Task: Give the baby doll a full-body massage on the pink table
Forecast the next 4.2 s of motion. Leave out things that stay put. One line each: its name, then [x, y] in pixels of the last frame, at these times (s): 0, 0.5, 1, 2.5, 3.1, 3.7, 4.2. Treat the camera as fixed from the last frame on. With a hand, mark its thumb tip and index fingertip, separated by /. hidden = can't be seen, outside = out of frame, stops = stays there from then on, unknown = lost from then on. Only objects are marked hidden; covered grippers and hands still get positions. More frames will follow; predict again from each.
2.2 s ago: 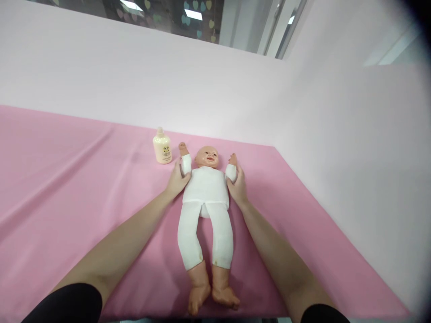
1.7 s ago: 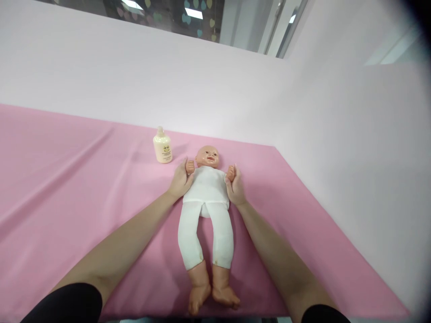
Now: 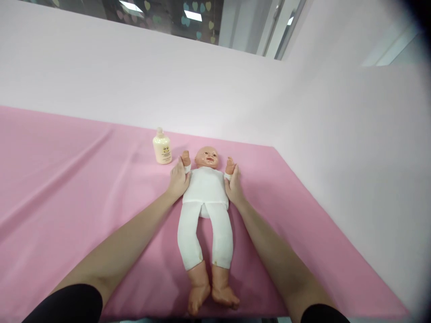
left hand: [191, 172]/[181, 156] [187, 174]/[190, 166] [188, 174]/[183, 158] [189, 173]/[185, 162] [196, 179]/[195, 164] [188, 173]/[185, 164] [189, 174]/[179, 155]

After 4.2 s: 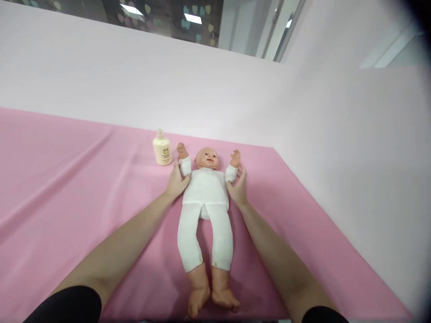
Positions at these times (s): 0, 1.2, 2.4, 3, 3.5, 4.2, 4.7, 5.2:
right hand: [229, 180]/[241, 165] [228, 181]/[231, 168] [226, 179]/[233, 165] [227, 181]/[228, 168] [228, 180]/[235, 166] [223, 180]/[234, 165] [228, 181]/[230, 166] [228, 180]/[236, 166]

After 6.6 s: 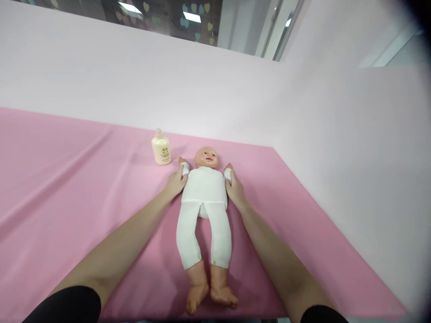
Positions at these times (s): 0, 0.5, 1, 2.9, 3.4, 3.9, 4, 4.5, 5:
left hand: [187, 174]/[183, 164] [195, 180]/[186, 158] [193, 174]/[186, 159] [188, 172]/[177, 156] [187, 173]/[184, 165] unknown
right hand: [227, 179]/[230, 169] [219, 184]/[231, 166] [225, 178]/[233, 164] [230, 176]/[241, 163] unknown

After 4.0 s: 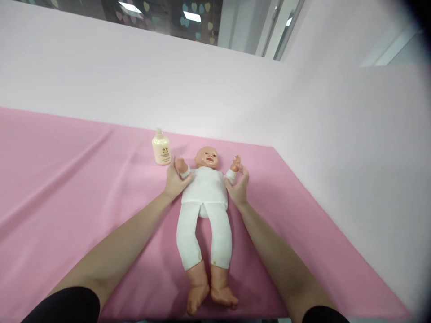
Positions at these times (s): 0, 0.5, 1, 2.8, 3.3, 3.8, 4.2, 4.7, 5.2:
left hand: [192, 175]/[174, 154] [195, 178]/[184, 156] [192, 174]/[185, 158] [188, 173]/[186, 166] [199, 184]/[196, 175] [192, 173]/[188, 159] [188, 173]/[184, 160] [188, 173]/[184, 163] [188, 174]/[184, 164]
right hand: [227, 177]/[242, 164] [230, 177]/[243, 166] [235, 176]/[255, 171] [228, 179]/[230, 167] [220, 184]/[224, 171] [226, 176]/[234, 164] [228, 178]/[235, 165] [229, 177]/[231, 167] [228, 179]/[231, 165]

